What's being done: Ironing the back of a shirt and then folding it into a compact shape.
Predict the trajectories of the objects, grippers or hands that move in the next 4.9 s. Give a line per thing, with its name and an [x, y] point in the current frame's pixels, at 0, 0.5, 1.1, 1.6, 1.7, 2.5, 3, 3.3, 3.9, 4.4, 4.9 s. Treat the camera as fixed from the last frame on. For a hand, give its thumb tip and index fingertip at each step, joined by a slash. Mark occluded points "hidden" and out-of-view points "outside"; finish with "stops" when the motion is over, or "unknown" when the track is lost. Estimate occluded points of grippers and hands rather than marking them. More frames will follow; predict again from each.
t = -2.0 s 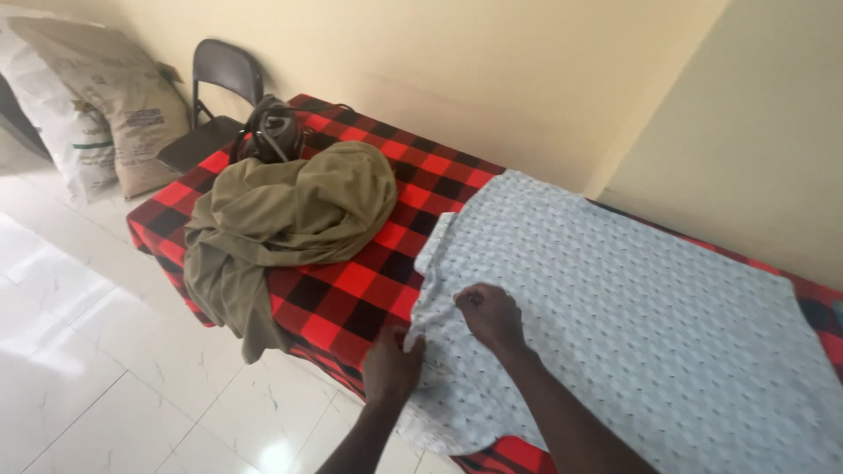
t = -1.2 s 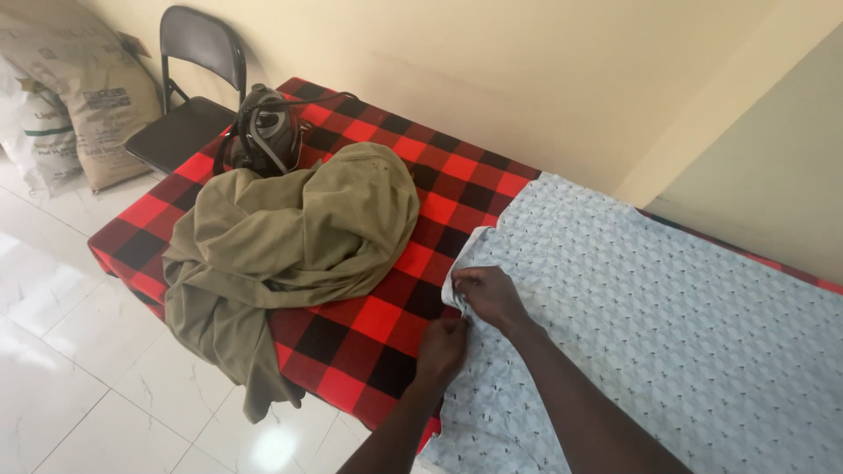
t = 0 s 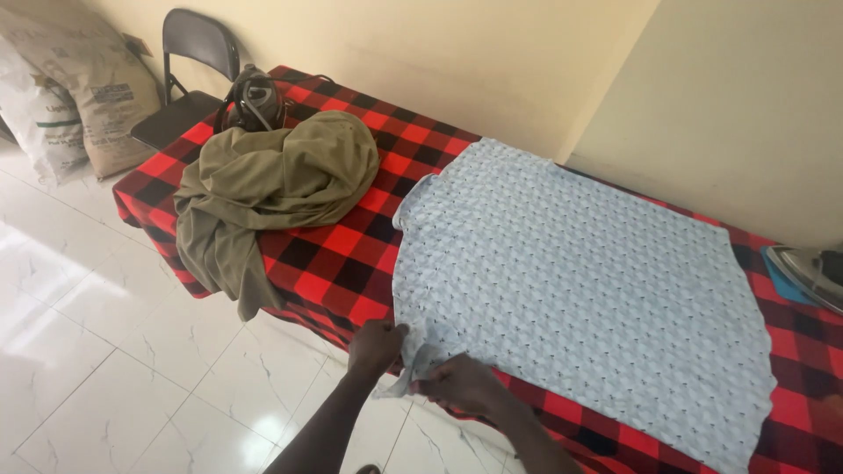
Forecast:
light blue patterned shirt: [580, 290] [593, 281] [579, 271] [582, 268] [579, 268] [571, 272] [594, 277] stops
left hand: [402, 328]/[397, 349] [443, 280]/[448, 282] [463, 260]/[477, 268] [453, 260]/[463, 269] [451, 260]/[463, 270] [507, 329]/[483, 280] [499, 338]/[485, 291] [489, 356]/[486, 304] [472, 365]/[477, 322] [490, 368]/[493, 330] [553, 365]/[557, 340]
right hand: [408, 386]/[426, 400] [462, 320]/[466, 338] [431, 352]/[445, 393] [519, 366]/[521, 359] [567, 304]/[560, 310] [609, 382]/[619, 367] [698, 345]/[676, 320] [703, 368]/[688, 336] [644, 375]/[653, 357] [657, 371]/[652, 346] [665, 356]/[657, 329]

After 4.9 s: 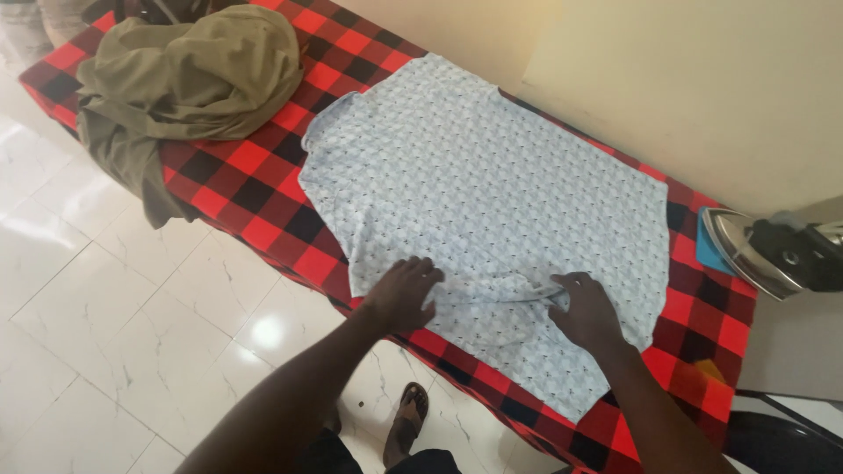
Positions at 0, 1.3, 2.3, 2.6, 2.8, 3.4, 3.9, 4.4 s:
left hand: [429, 304]/[440, 281] [516, 324]/[520, 315] [371, 303]/[394, 276] [359, 297]/[378, 282] [353, 293]/[367, 280] [369, 305]/[375, 293] [356, 303]/[373, 293] [346, 295]/[357, 298]
right hand: [550, 308]/[555, 281] [548, 356]/[556, 357] [617, 330]/[640, 317] [562, 350]/[568, 326] [571, 349]/[560, 333] [618, 339]/[618, 311] [510, 372]/[514, 344] [558, 409]/[542, 390]

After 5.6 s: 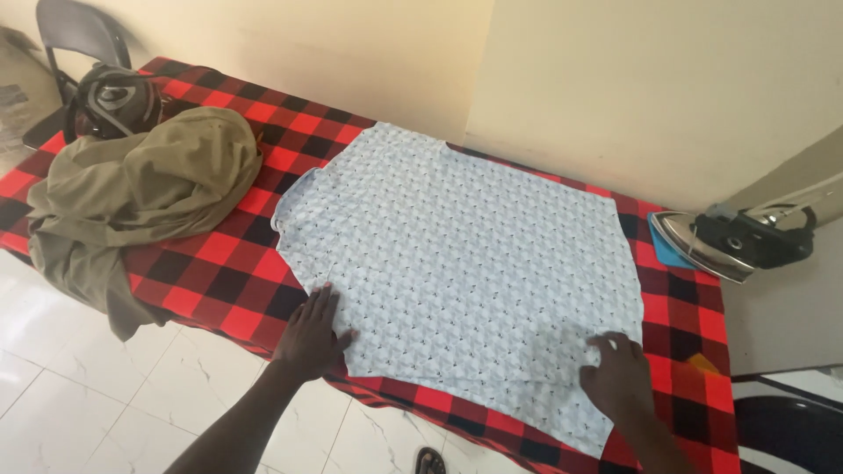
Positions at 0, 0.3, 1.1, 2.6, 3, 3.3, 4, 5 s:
light blue patterned shirt: [468, 276] [471, 277] [455, 256] [461, 262] [456, 246] [453, 264] [464, 259] [455, 278]
left hand: [354, 332]/[335, 292] [340, 312]/[321, 280] [365, 190]/[354, 184] [414, 109]/[411, 104] [428, 196]/[437, 193] [423, 184]/[424, 172] [497, 180]/[507, 175] [432, 175]/[453, 172]
right hand: [591, 370]/[589, 343] [551, 358]/[545, 325] [472, 224]/[474, 207] [448, 183]/[453, 204] [473, 141]/[480, 146] [448, 156]/[445, 163] [495, 136]/[493, 143] [585, 248]/[585, 238]

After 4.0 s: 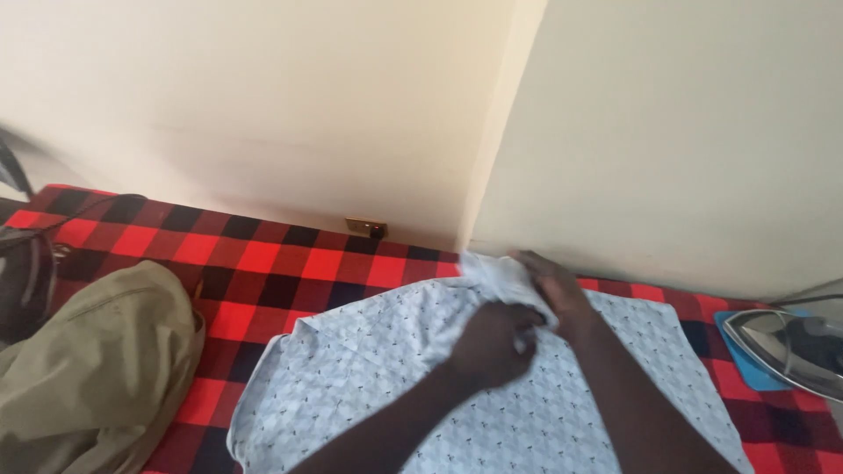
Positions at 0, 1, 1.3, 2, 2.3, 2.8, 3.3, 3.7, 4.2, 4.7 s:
light blue patterned shirt: [494, 415] [482, 425] [478, 425] [481, 422] [479, 418] [477, 416] [482, 409] [483, 399] [479, 403] [471, 413]
left hand: [533, 339]/[543, 326] [434, 305]/[458, 292] [420, 303]/[435, 293] [438, 279]/[434, 260] [409, 314]/[396, 294] [308, 344]/[315, 322] [306, 333]/[304, 328] [305, 332]/[306, 325] [331, 325]/[324, 305] [480, 369]/[479, 337]
right hand: [512, 259]/[507, 260] [647, 384]/[642, 363] [666, 360]/[664, 355] [678, 346]/[670, 336] [640, 329]/[632, 310] [500, 279]/[488, 273] [448, 265]/[461, 269] [449, 255]/[458, 245] [518, 284]/[507, 266] [669, 355]/[669, 355]

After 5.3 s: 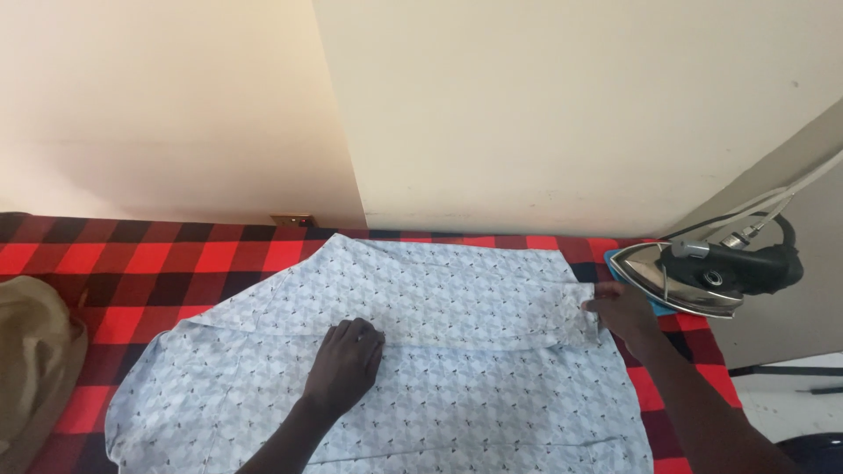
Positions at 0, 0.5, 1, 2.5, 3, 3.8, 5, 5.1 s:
light blue patterned shirt: [395, 388] [392, 391] [391, 380] [399, 386] [410, 435] [395, 458] stops
left hand: [378, 345]/[380, 342] [377, 348]/[376, 330] [310, 315]/[298, 291] [331, 284]/[328, 273] [313, 383]/[312, 367] [301, 443]/[305, 428] [300, 454]/[299, 425] [296, 457]/[296, 420]
right hand: [582, 307]/[589, 294] [588, 300]/[595, 275] [532, 305]/[540, 269] [574, 288]/[577, 280] [597, 364]/[594, 354] [607, 401]/[625, 416] [558, 452]/[549, 448] [560, 460]/[548, 435]

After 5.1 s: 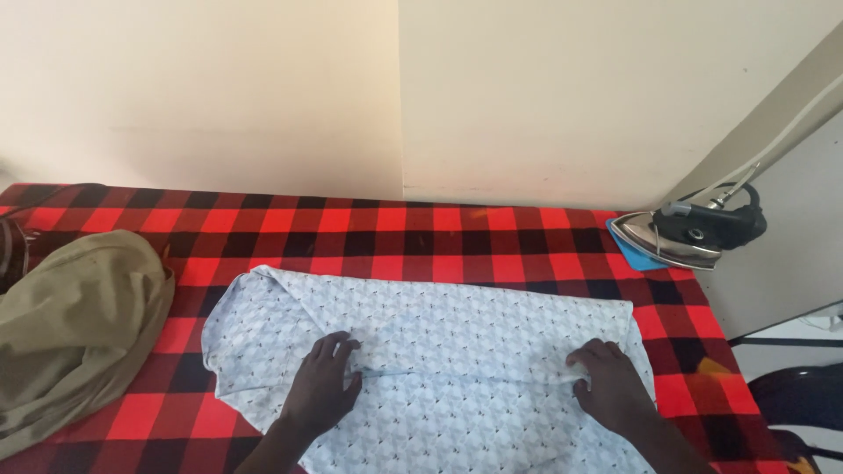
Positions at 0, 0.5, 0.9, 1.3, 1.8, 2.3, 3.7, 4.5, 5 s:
light blue patterned shirt: [437, 379] [436, 392] [436, 392] [439, 391] [443, 388] [443, 395] [444, 394] [431, 358] [435, 340]
left hand: [359, 375]/[358, 346] [360, 409]/[367, 366] outside/[373, 444] outside outside outside outside [352, 391]/[355, 373] [370, 318]/[372, 309]
right hand: [581, 385]/[570, 366] [581, 451]/[550, 393] [620, 460]/[591, 423] [634, 435]/[619, 420] [637, 447]/[641, 440] outside/[604, 459] outside [657, 384]/[640, 374] [629, 331]/[619, 330]

